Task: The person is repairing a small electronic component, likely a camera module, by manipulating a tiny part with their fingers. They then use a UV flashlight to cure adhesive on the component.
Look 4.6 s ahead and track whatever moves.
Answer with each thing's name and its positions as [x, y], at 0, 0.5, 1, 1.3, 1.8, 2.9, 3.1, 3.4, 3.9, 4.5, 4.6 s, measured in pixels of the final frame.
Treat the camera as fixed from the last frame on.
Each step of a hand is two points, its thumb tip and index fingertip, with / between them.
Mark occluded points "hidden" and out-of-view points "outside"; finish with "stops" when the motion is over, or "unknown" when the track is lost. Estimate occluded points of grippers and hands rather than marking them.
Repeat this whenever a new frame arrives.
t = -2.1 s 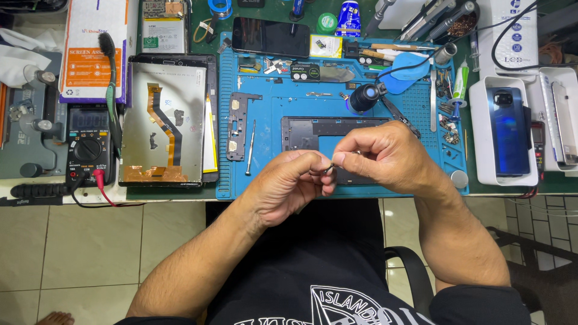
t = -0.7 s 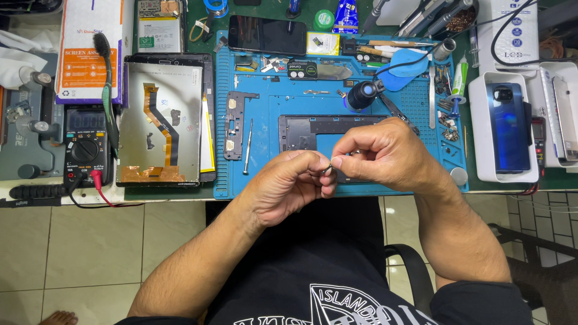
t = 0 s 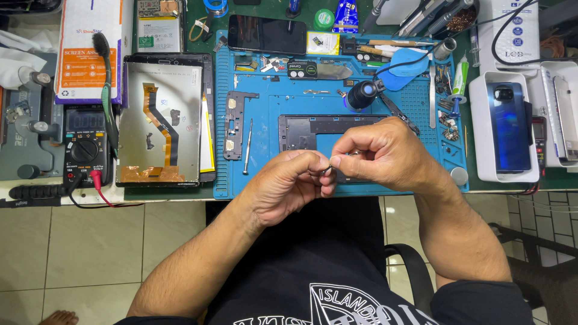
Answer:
thin metal pick tool: [357, 152] [357, 146] [357, 168] [355, 164] [355, 163] [358, 158] [357, 155] stops
left hand: [327, 166]/[332, 170] [323, 158]/[328, 164] [315, 154]/[325, 158] [316, 152]/[325, 157] [319, 152]/[329, 156] [325, 163]/[328, 171] stops
right hand: [335, 162]/[337, 168] [334, 149]/[329, 156] [326, 177]/[325, 145] [322, 174]/[324, 144] [325, 173]/[325, 145] [333, 165]/[333, 166] stops

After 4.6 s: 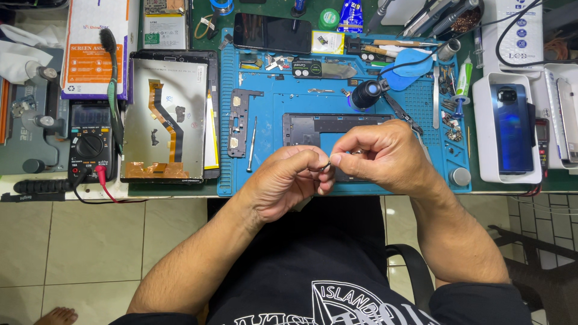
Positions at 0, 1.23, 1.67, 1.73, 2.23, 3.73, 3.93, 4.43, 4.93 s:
tiny dark electronic component: [327, 165] [325, 148] [327, 145] [327, 145] [326, 144] [325, 147] [324, 147] [324, 147] [320, 145]
thin metal pick tool: [359, 151] [376, 146] [369, 144] [369, 143] [366, 140] [363, 146] stops
left hand: [326, 161]/[328, 168] [320, 144]/[329, 149] [321, 142]/[329, 145] [320, 140]/[328, 144] [319, 140]/[326, 144] [319, 143]/[327, 148] [319, 144]/[327, 149] [317, 144]/[325, 150] [314, 141]/[323, 148]
right hand: [335, 159]/[335, 162] [348, 136]/[337, 145] [332, 140]/[336, 137] [331, 138]/[334, 135] [328, 135]/[332, 133] [327, 137]/[330, 137] [326, 137]/[329, 138] [329, 137]/[330, 140] [347, 136]/[336, 139]

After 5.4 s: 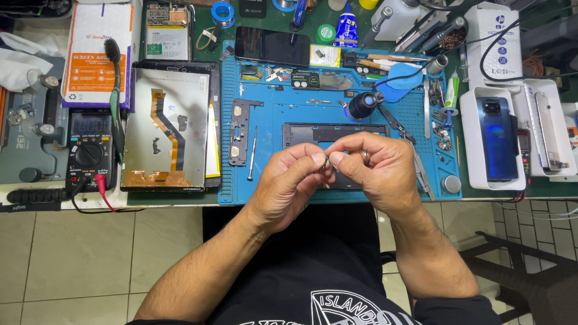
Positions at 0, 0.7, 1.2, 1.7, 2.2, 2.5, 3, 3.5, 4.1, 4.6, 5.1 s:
tiny dark electronic component: [327, 161] [328, 162] [328, 164] [328, 166] [326, 169] [327, 170] [328, 177] [329, 178] [329, 178] [327, 176] [326, 174]
left hand: [322, 155]/[328, 162] [324, 156]/[330, 163] [326, 159]/[331, 165] [325, 161]/[330, 168] [327, 164]/[328, 173] [328, 165]/[328, 175] [330, 172]/[331, 180] [330, 172]/[330, 182] [330, 173]/[330, 181] stops
right hand: [328, 155]/[326, 150] [324, 156]/[327, 150] [322, 158]/[324, 155] [330, 158]/[328, 161] [333, 162]/[329, 163] [335, 163]/[333, 164] [337, 171]/[338, 173] [337, 170]/[339, 173] [337, 169]/[340, 174] [336, 167]/[339, 174] [334, 165]/[334, 172]

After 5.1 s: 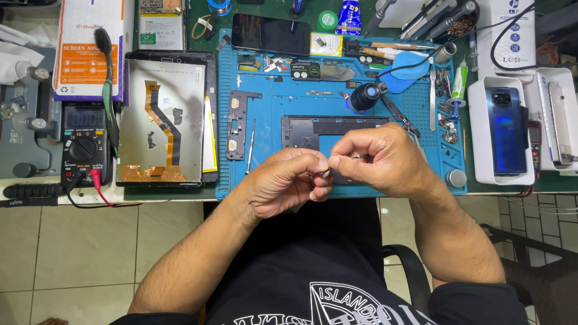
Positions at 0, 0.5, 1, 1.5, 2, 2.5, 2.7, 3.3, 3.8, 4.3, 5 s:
tiny dark electronic component: [326, 170] [327, 160] [333, 156] [334, 146] [326, 139] [328, 141] [330, 140] [330, 137] stops
thin metal pick tool: [359, 154] [368, 147] [383, 157] [379, 147] [369, 134] [358, 138] [351, 137] [344, 135] stops
left hand: [328, 166]/[328, 174] [326, 155]/[330, 165] [329, 152]/[336, 159] [329, 142]/[336, 148] [322, 136]/[330, 140] [323, 138]/[333, 144] [324, 138]/[333, 145] stops
right hand: [335, 161]/[335, 168] [338, 147]/[333, 153] [347, 153]/[342, 143] [348, 136]/[342, 133] [342, 141]/[339, 127] [362, 145]/[355, 136] [357, 143]/[352, 136] [349, 139]/[345, 134] [347, 139]/[345, 132] stops

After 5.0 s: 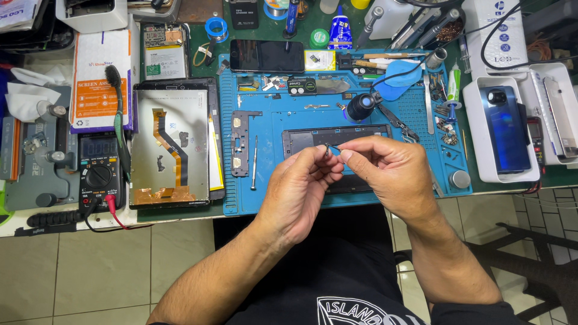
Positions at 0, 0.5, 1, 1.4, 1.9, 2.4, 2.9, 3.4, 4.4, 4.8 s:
tiny dark electronic component: [327, 148] [327, 148] [327, 148] [326, 147] [325, 148] [324, 149] [325, 154] [331, 162] [339, 169] [340, 169]
thin metal pick tool: [338, 149] [338, 149] [337, 149] [337, 148] [336, 149] [335, 149] [345, 143] [368, 162] [377, 165] [379, 163]
left hand: [326, 149]/[333, 155] [326, 149]/[332, 156] [326, 149]/[331, 155] [326, 148]/[331, 155] [325, 149]/[330, 156] [323, 150]/[330, 156] [321, 152]/[331, 156] [325, 157]/[335, 161] [332, 163]/[340, 168] [332, 163]/[341, 168]
right hand: [342, 151]/[340, 143] [341, 152]/[340, 144] [341, 152]/[340, 144] [340, 152]/[339, 143] [340, 152]/[338, 144] [339, 151]/[337, 144] [348, 145]/[344, 140] [337, 179]/[341, 150] [338, 180]/[341, 157] [338, 179]/[342, 158]

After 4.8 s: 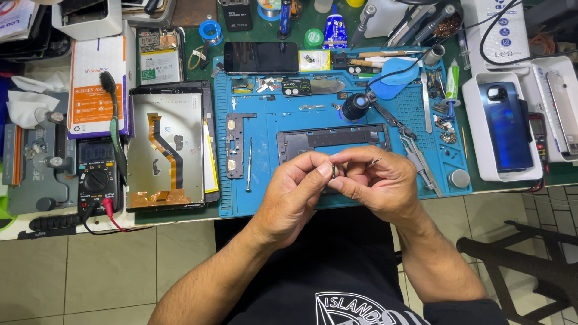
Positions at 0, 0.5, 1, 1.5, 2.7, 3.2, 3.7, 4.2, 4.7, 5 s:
thin metal pick tool: [373, 162] [371, 158] [376, 156] [371, 162] [354, 175] stops
left hand: [325, 164]/[334, 168] [325, 160]/[334, 166] [331, 162]/[338, 170] [310, 160]/[325, 152] [319, 169]/[331, 155] stops
right hand: [332, 180]/[335, 158] [333, 175]/[336, 154] [335, 177]/[338, 156] [333, 170]/[338, 152] [332, 164]/[336, 153] stops

